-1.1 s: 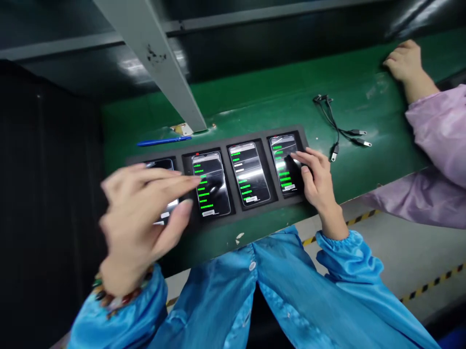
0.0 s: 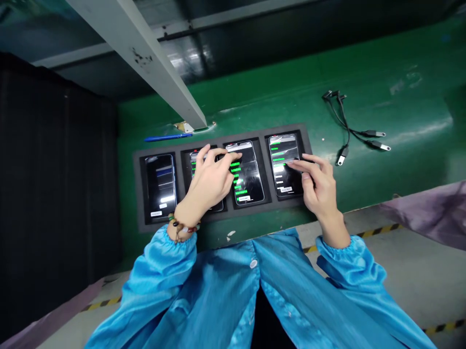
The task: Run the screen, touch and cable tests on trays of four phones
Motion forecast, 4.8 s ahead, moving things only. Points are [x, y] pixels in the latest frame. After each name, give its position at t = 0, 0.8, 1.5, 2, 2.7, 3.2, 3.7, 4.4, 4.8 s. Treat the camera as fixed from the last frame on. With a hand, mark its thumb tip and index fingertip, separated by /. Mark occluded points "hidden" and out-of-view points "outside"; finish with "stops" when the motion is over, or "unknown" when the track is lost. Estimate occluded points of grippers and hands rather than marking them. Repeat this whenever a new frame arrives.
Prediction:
black smartphone: [197, 163] [197, 163] [197, 163] [197, 163] [197, 163] [197, 163] [197, 163] [198, 184] [193, 187]
black smartphone: [286, 165] [286, 165] [286, 165] [286, 165] [286, 165] [286, 165] [283, 166] [290, 165] [275, 167]
left hand: [226, 171]/[241, 157] [222, 170]/[238, 160] [185, 191]/[199, 174] [180, 187]/[196, 173] [185, 190]/[199, 176] [189, 193]/[202, 178] [199, 186]/[191, 169] [194, 169]/[183, 154] [197, 173]/[187, 158]
right hand: [305, 173]/[292, 163] [304, 176]/[289, 170] [266, 188]/[250, 178] [266, 187]/[250, 176] [272, 180]/[258, 167] [302, 174]/[289, 162] [283, 165]/[293, 142] [279, 160]/[309, 124] [256, 159]/[269, 126]

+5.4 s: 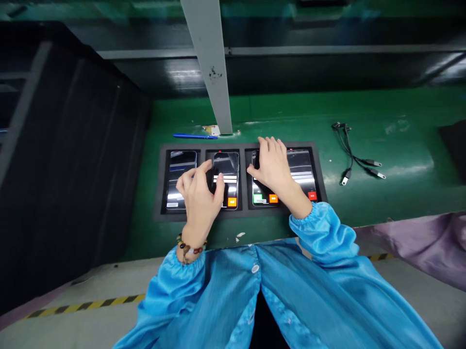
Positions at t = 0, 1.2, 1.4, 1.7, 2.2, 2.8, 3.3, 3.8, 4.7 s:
left hand: [220, 177]/[214, 163] [210, 212]/[216, 203] [210, 199]/[216, 187] [211, 197]/[217, 186] [206, 195]/[214, 187] [216, 192]/[214, 171] [232, 179]/[221, 151] [232, 166]/[231, 150] [225, 174]/[213, 153]
right hand: [252, 165]/[259, 139] [308, 198]/[297, 186] [322, 195]/[311, 184] [314, 197]/[303, 188] [289, 194]/[278, 182] [314, 185]/[311, 171] [302, 175]/[305, 164] [306, 174]/[303, 172] [289, 182]/[287, 171]

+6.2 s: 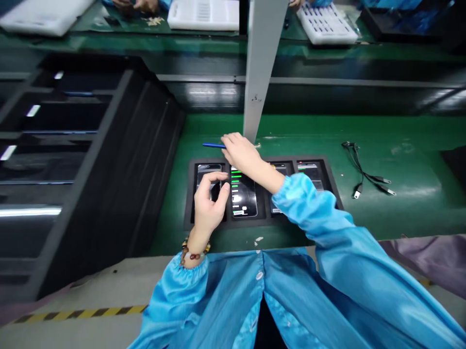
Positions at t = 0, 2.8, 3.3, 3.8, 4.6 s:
blue pen: [220, 146] [277, 216] [278, 215] [323, 214] [321, 214]
blue pen cap: [208, 144] hidden hidden hidden [186, 188]
right hand: [227, 151]/[226, 147] [261, 205]/[274, 219] [262, 204]/[275, 218] [305, 200]/[317, 217] [303, 201]/[315, 216]

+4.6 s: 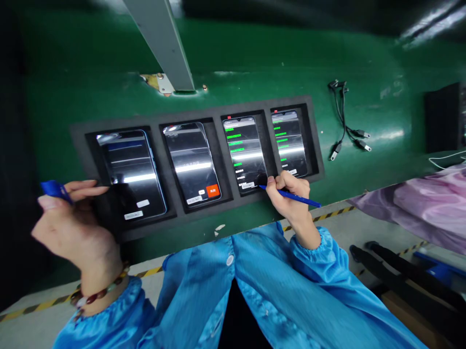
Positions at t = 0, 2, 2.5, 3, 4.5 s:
blue pen: [291, 196] [324, 185] [335, 194] [287, 206] [323, 131]
blue pen cap: [55, 190] hidden [137, 194] [233, 208] [322, 118]
right hand: [270, 178]/[285, 196] [317, 168]/[329, 186] [316, 174]/[325, 192] [277, 197]/[294, 213] [319, 153]/[317, 137]

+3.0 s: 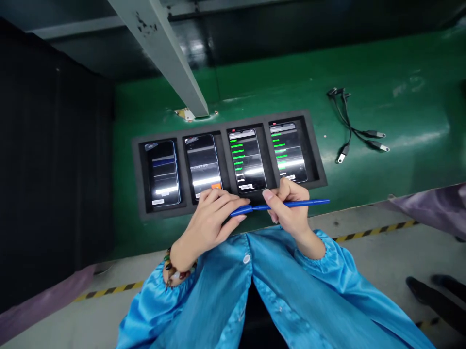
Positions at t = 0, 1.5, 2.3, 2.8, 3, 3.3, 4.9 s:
blue pen: [284, 205] [319, 136] stops
blue pen cap: [242, 210] [319, 123] stops
left hand: [241, 215]/[248, 203] [209, 204]/[218, 192] [205, 188]/[209, 168] [182, 181]/[188, 166] [185, 183]/[193, 170] [197, 189]/[204, 174] [191, 174]/[199, 164]
right hand: [263, 190]/[285, 207] [315, 155]/[313, 141] [312, 155]/[308, 139] [313, 155]/[310, 139] [313, 155]/[311, 139] [313, 154]/[311, 138] [338, 107]/[339, 108]

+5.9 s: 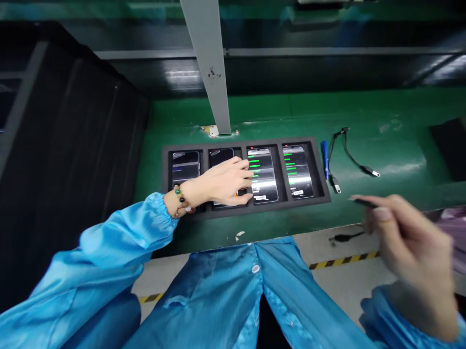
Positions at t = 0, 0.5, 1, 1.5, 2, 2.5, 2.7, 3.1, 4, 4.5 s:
black smartphone: [224, 174] [223, 176] [227, 193] [226, 190] stops
short black USB adapter cable: [370, 223] [240, 233] [239, 236] [239, 232] [240, 230] [248, 229] stops
left hand: [252, 195]/[241, 192] [251, 202]/[231, 194] [263, 207]/[247, 199] [226, 160]/[220, 166] [226, 164]/[223, 163] [184, 182]/[186, 174] [201, 189]/[205, 179] [249, 181]/[256, 170] [193, 197]/[200, 190] [185, 191]/[190, 186]
right hand: [353, 219]/[339, 206] [237, 234]/[232, 230] [236, 235]/[232, 231] [237, 230]/[233, 226] [240, 228]/[239, 224] [311, 184]/[302, 173] [314, 185]/[304, 174] [316, 194]/[305, 183] [315, 179]/[305, 169] [324, 178]/[311, 170]

